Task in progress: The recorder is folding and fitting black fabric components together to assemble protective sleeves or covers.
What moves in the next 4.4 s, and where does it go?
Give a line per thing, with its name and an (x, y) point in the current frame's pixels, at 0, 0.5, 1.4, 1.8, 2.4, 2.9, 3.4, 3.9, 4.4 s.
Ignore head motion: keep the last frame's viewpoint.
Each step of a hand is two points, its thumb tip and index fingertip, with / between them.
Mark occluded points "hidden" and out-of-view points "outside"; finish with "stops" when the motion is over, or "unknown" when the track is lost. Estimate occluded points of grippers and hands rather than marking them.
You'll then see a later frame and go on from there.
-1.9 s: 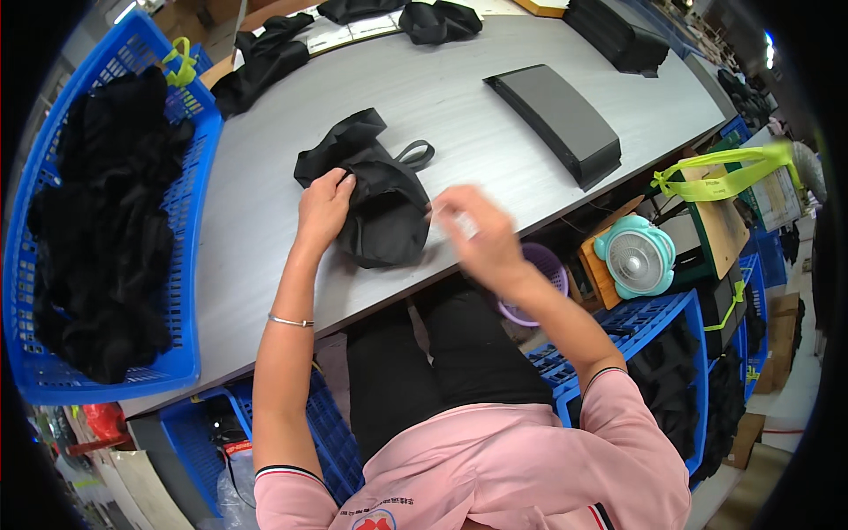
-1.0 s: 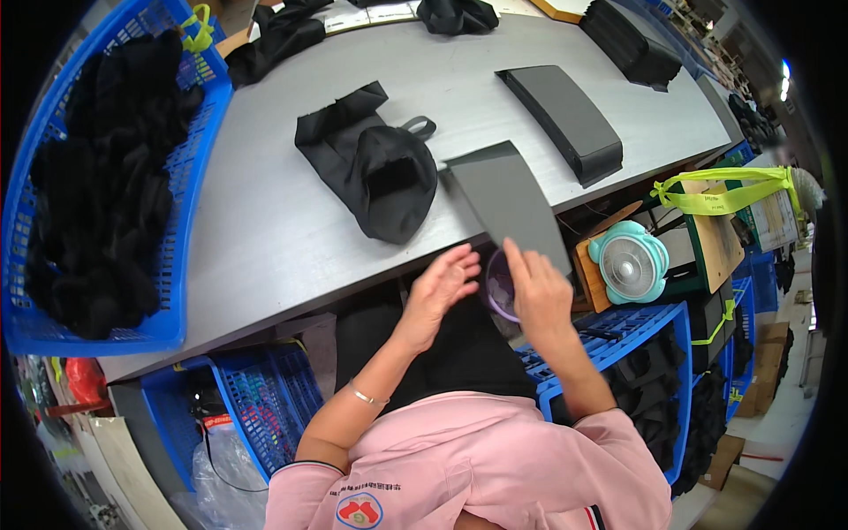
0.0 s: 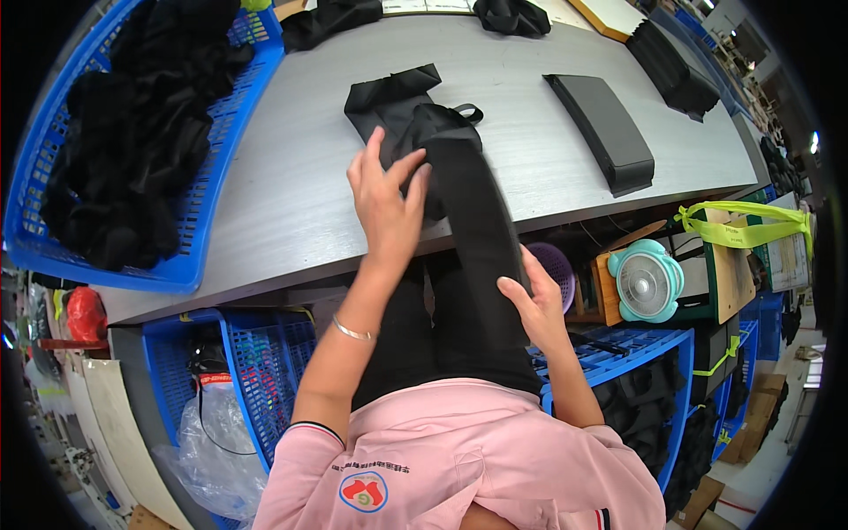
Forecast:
black fabric sleeve: (408, 127) (436, 129) (489, 184) (504, 177) (497, 180) (500, 186) (494, 187) (499, 173) (478, 169)
gray-black stiffener sheet: (480, 238) (469, 220) hidden hidden hidden hidden hidden hidden hidden
left hand: (425, 175)/(413, 152) (437, 188)/(472, 155) (453, 298)/(439, 241) (487, 275)/(452, 213) (484, 275)/(488, 223) (477, 264)/(490, 233) (475, 277)/(495, 232) (442, 271)/(448, 226) (434, 265)/(440, 248)
right hand: (504, 280)/(509, 244) (494, 266)/(486, 218) (515, 225)/(502, 209) (537, 220)/(500, 199) (542, 233)/(508, 205) (542, 233)/(500, 209) (532, 234)/(500, 222) (509, 219)/(493, 205) (450, 250)/(448, 235)

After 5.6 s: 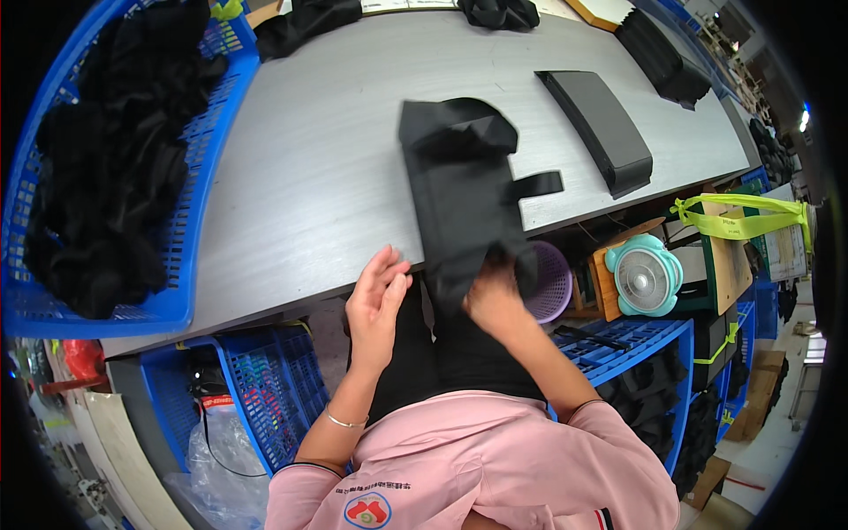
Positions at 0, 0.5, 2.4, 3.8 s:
black fabric sleeve: (464, 199) (444, 287) hidden hidden
pile of black fabric sleeves: (117, 166) (117, 166) (117, 166) (152, 173)
left hand: (398, 278)/(401, 261) (401, 285)/(414, 275) (398, 243)/(399, 231) (179, 143)/(160, 124)
right hand: (455, 289)/(454, 272) (525, 293)/(530, 275) (596, 488)/(601, 496) (487, 194)/(488, 175)

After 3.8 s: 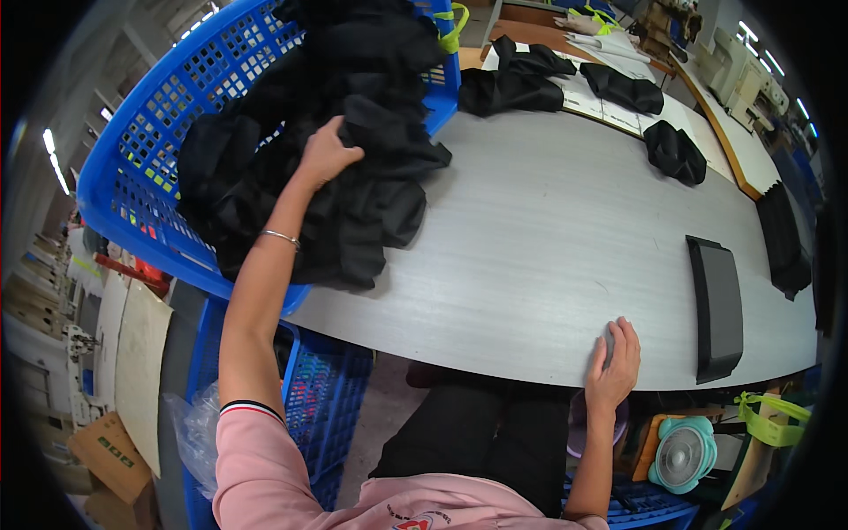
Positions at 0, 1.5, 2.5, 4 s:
pile of black fabric sleeves: (325, 159) (392, 175) (441, 223) (441, 223)
black fabric sleeve: hidden (510, 223) (583, 323) (564, 407)
left hand: (363, 147)/(350, 116) (446, 266)/(438, 224) (570, 398)/(587, 398) (569, 386)/(566, 385)
right hand: (609, 344)/(618, 329) (535, 306)/(535, 306) (549, 380)/(549, 369) (598, 383)/(610, 370)

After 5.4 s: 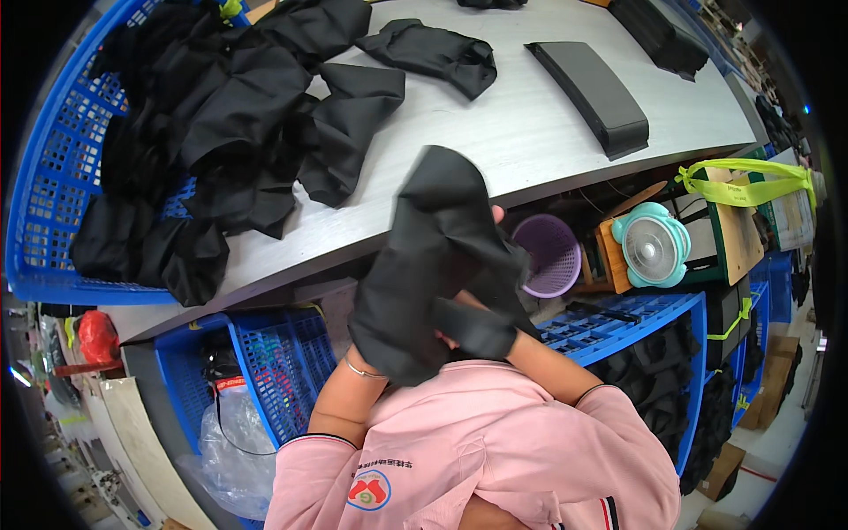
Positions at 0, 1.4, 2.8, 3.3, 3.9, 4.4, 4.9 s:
black fabric sleeve: (435, 265) (430, 263) (438, 133) (419, 128) (439, 121) (450, 121) (440, 118)
left hand: (439, 296)/(442, 266) (449, 276)/(446, 242) (446, 200)/(450, 184) (395, 161)/(377, 159) (416, 169)/(395, 153) (438, 187)/(421, 151) (413, 174)/(383, 140)
right hand: (425, 307)/(423, 311) (497, 211)/(492, 183) (447, 196)/(459, 173) (445, 171)/(448, 162) (485, 154)/(483, 127) (521, 152)/(516, 120) (570, 106)/(587, 90)

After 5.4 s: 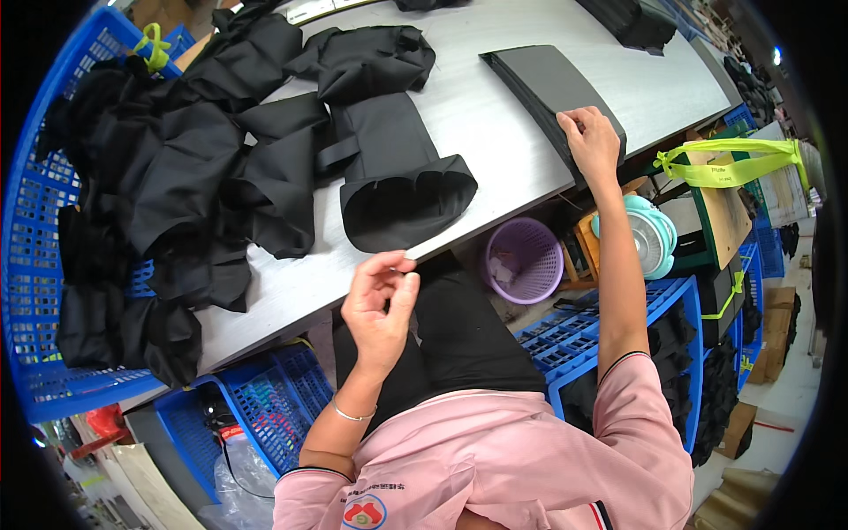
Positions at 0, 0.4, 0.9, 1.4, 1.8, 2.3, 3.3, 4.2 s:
black fabric sleeve: (394, 156) (394, 156) (394, 156) (394, 156) (401, 145) (442, 181) (459, 195) (467, 182)
gray-black stiffener sheet: (562, 95) (519, 207) (512, 290) (469, 286) (458, 299) hidden hidden hidden
left hand: (414, 279)/(398, 253) (477, 272)/(507, 263) (505, 310)/(541, 285) (464, 297)/(445, 274) (382, 220)/(395, 195) (458, 319)/(480, 290) (454, 310)/(454, 258) (423, 284)/(434, 270)
right hand: (560, 117)/(569, 118) (520, 266)/(530, 265) (537, 352)/(536, 351) (496, 338)/(501, 296) (479, 303)/(480, 251) (458, 246)/(452, 225) (495, 236)/(464, 227) (427, 265)/(425, 251)

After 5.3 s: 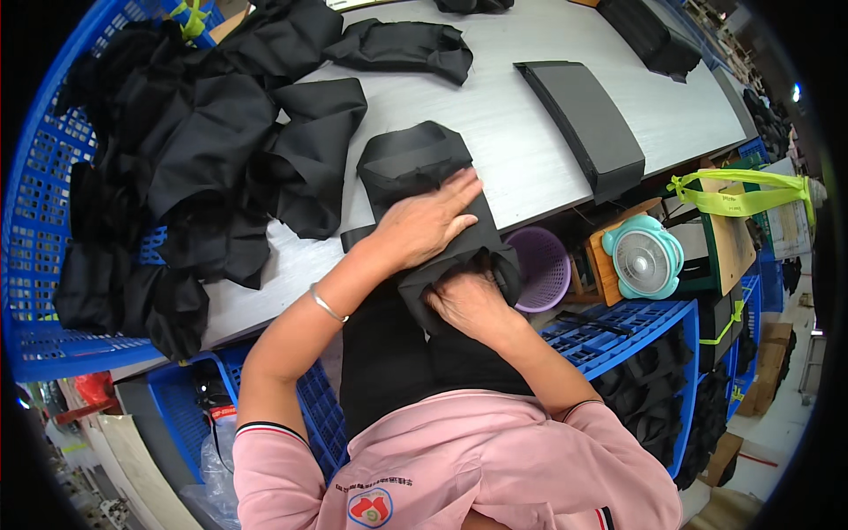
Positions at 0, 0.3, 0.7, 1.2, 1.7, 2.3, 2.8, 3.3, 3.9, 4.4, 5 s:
black fabric sleeve: (437, 225) (439, 220) (454, 247) (651, 327) hidden hidden hidden hidden hidden hidden hidden
black fabric sleeve: (313, 154) (313, 154) (313, 154) (313, 154) (313, 154) (358, 146) (489, 266) (355, 203) (418, 306) (451, 404) (425, 429)
left hand: (471, 222)/(479, 184) (449, 192)/(437, 140) (449, 217)/(431, 157) (346, 191)/(350, 170) (304, 217)/(299, 186) (322, 168)/(325, 156) (490, 363)/(499, 359) (309, 151)/(311, 136) (386, 240)/(388, 247) (453, 408)/(457, 342) (405, 490)/(320, 194)
right hand: (424, 295)/(425, 275) (445, 304)/(444, 284) (486, 287)/(491, 266) (631, 376)/(636, 370) (645, 411)/(651, 422) (390, 253)/(376, 232) (442, 255)/(444, 242) (356, 302)/(361, 297) (445, 296)/(437, 284) (418, 335)/(427, 326) (568, 323)/(569, 320)

